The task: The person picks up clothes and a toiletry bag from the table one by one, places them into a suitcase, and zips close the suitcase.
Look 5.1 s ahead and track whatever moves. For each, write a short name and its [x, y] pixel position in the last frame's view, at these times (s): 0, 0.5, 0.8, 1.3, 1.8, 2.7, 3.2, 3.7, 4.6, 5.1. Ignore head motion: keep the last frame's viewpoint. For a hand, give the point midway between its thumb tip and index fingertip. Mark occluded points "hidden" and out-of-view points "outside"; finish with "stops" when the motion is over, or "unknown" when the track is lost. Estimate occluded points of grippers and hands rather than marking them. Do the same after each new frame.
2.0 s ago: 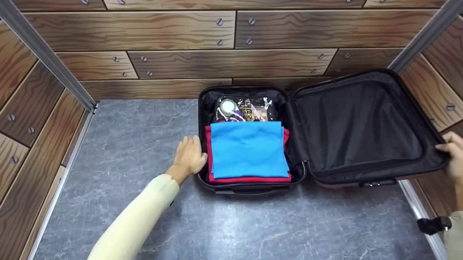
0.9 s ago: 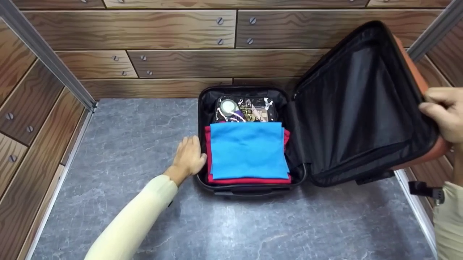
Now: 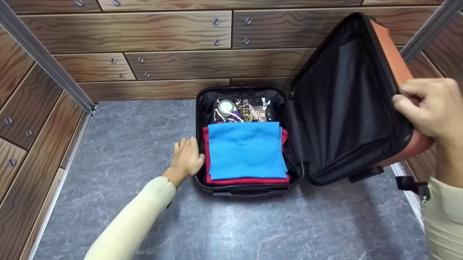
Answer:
rose-gold hard-shell suitcase: [310, 121] [306, 120] [304, 120] [300, 119] [295, 121] [279, 122] [274, 123] [271, 125] [267, 125] [259, 125]
right hand: [410, 105] [400, 107] [393, 108] [379, 107] [355, 106] [302, 110] [292, 125] [281, 146] [275, 162] [243, 167]

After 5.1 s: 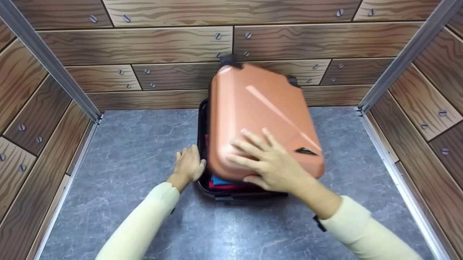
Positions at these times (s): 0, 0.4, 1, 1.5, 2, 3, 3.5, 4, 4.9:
rose-gold hard-shell suitcase: [259, 130] [253, 133] [247, 133] [251, 135] stops
small metal zipper pull: hidden hidden hidden hidden hidden [308, 169] [308, 174] [307, 179] [305, 187]
left hand: [208, 159] [209, 160] [209, 159] [191, 151] [235, 126] [240, 125] [240, 125] unknown
right hand: [244, 171] [258, 162] [296, 141] [306, 142] [306, 162] [314, 176] [315, 181] [316, 187] [313, 196]

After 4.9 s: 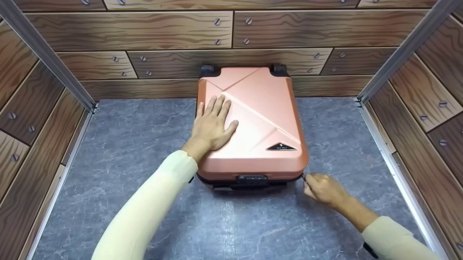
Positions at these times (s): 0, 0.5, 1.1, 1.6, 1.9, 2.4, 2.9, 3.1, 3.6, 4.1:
small metal zipper pull: [304, 177] [300, 182] [283, 186] [277, 187] [274, 187] [273, 186] [271, 186] [269, 187] [268, 187] [265, 187]
right hand: [312, 186] [306, 192] [291, 195] [286, 196] [283, 196] [282, 196] [279, 196] [277, 196] [276, 196] [272, 195]

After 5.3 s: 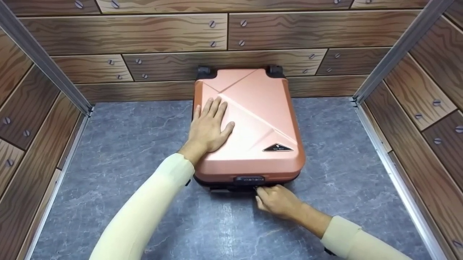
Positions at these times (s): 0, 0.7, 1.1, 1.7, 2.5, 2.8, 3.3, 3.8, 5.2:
small metal zipper pull: [256, 188] [250, 189] [249, 189] [246, 189] [240, 189] [239, 189] [236, 189] [232, 189] [223, 189]
right hand: [265, 197] [260, 197] [259, 197] [255, 198] [249, 198] [250, 198] [245, 199] [242, 199] [233, 198]

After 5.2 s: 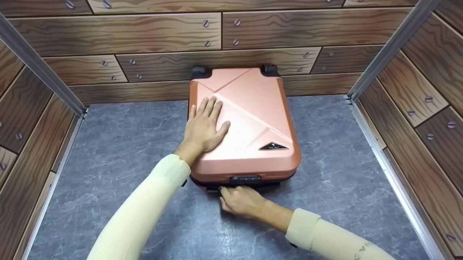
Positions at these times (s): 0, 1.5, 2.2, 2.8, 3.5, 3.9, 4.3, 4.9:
small metal zipper pull: [220, 188] [210, 188] stops
right hand: [230, 198] [223, 203] [254, 176] [245, 161] [238, 170] stops

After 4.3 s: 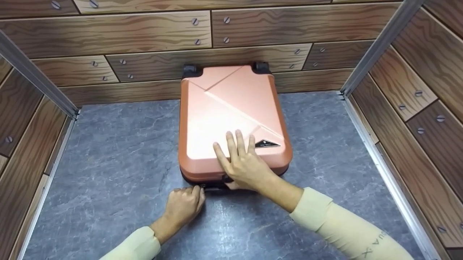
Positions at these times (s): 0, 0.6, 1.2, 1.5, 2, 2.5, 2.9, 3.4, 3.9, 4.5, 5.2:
small metal zipper pull: [203, 186] [200, 187] [198, 187] [194, 187] [191, 187] [186, 184] [185, 183] [183, 182] [182, 181] [181, 179] [180, 177]
left hand: [207, 193] [204, 195] [202, 192] [197, 192] [195, 192] [191, 191] [190, 190] [187, 188] [187, 187] [184, 185] [184, 183]

